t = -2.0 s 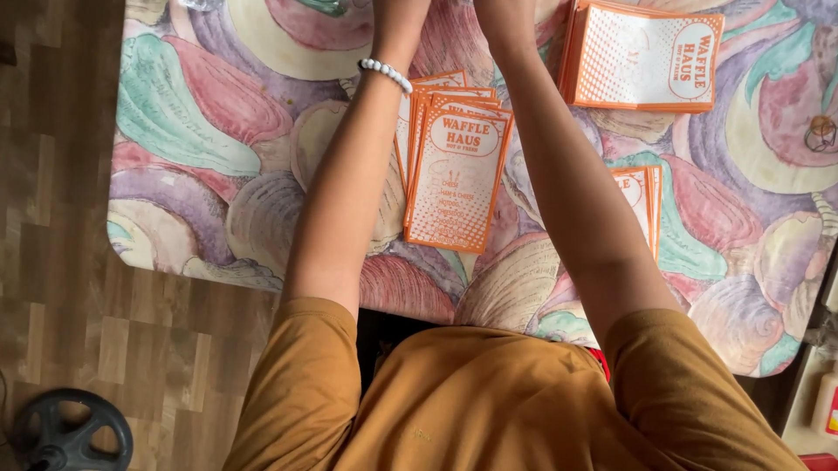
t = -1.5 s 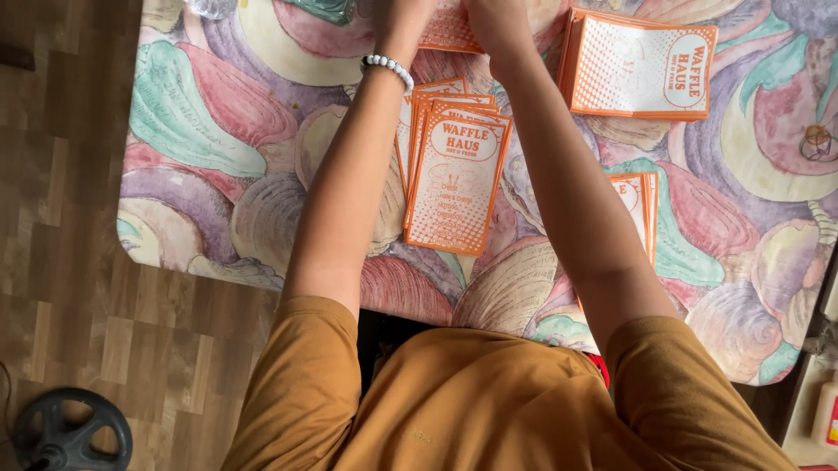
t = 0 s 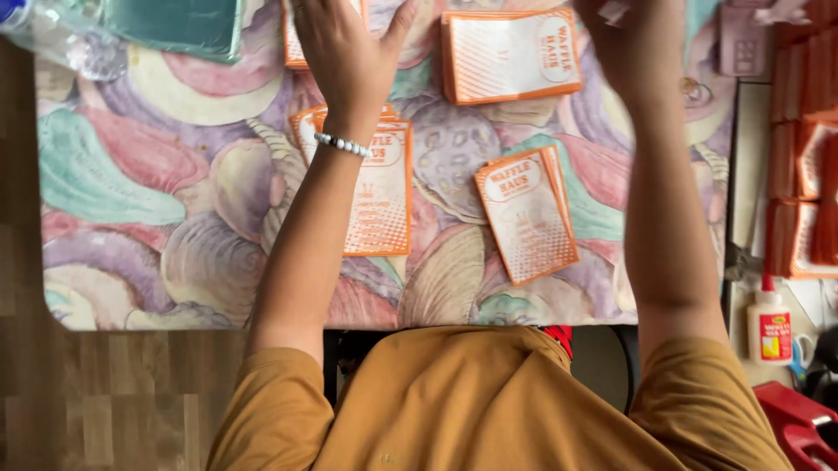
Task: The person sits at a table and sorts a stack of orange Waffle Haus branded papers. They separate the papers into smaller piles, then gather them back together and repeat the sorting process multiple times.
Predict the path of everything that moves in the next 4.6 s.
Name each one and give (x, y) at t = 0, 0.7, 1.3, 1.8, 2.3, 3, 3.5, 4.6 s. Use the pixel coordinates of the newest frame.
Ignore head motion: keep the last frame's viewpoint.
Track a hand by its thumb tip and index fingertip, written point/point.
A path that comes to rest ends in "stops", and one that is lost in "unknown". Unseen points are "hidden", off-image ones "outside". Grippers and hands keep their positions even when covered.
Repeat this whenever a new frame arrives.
thick stack of orange Waffle Haus papers: (511, 55) (524, 69) (541, 85) (543, 89) (541, 93) (547, 93) (552, 93) (505, 95)
rubber band: (693, 90) (708, 96) (724, 101) (717, 93) hidden hidden (612, 119) hidden
left hand: (415, 5)/outside (493, 85)/(507, 10) (499, 75)/(522, 60) (514, 87)/(520, 79) (510, 87)/(522, 83) (515, 84)/(530, 84) (533, 96)/(536, 81) (491, 82)/(483, 81)

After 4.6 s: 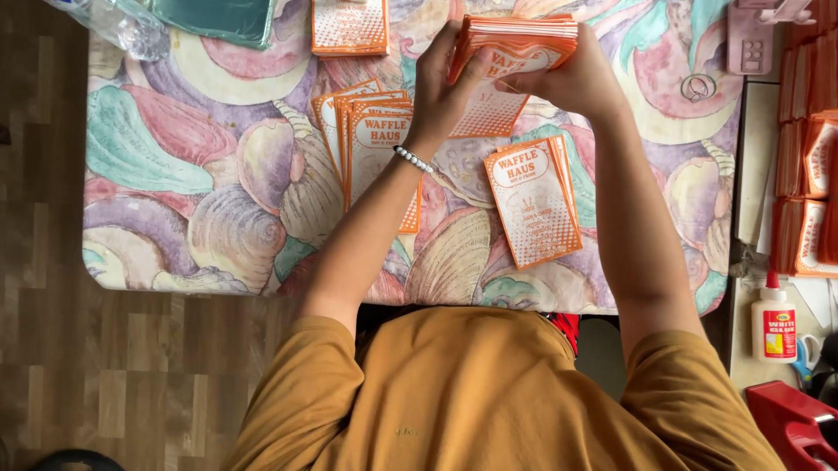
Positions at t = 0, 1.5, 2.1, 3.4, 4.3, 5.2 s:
thick stack of orange Waffle Haus papers: (505, 72) (473, 43) stops
fanned pile of orange Waffle Haus papers: (376, 160) (376, 160) (376, 160) (443, 187) (469, 256) (486, 249)
small pile of orange Waffle Haus papers: (533, 200) (547, 187) (572, 158) (568, 196) (571, 197) (664, 136)
right hand: (501, 86)/(511, 50) (540, 187)/(564, 163) (564, 171)/(587, 150) (458, 207)/(477, 162) (581, 207)/(610, 198) (642, 146)/(668, 118)

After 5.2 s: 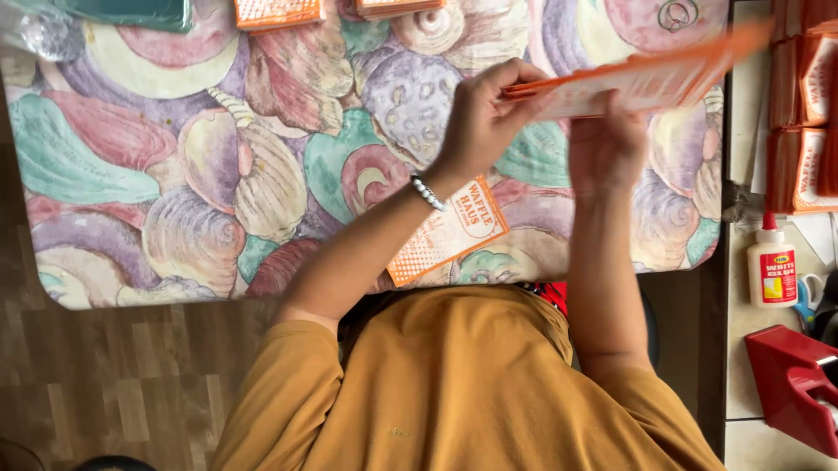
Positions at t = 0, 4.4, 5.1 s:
small pile of orange Waffle Haus papers: (628, 81) (563, 61) (563, 61)
left hand: (551, 97)/(548, 91) (477, 76)/outside (409, 255)/(411, 218)
right hand: (610, 94)/(637, 59) (484, 176)/(485, 122) (461, 226)/(449, 196)

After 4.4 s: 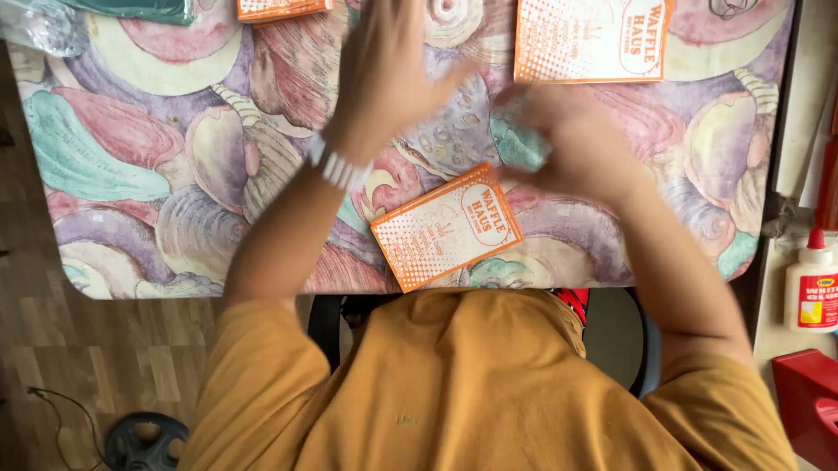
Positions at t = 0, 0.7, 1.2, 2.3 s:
fanned pile of orange Waffle Haus papers: (446, 228) (442, 239) (401, 64) (415, 87)
left hand: (487, 62)/outside (411, 251)/(415, 212) (373, 99)/(334, 13) (448, 241)/(447, 185)
right hand: (491, 175)/(495, 115) (466, 223)/(455, 191) unknown

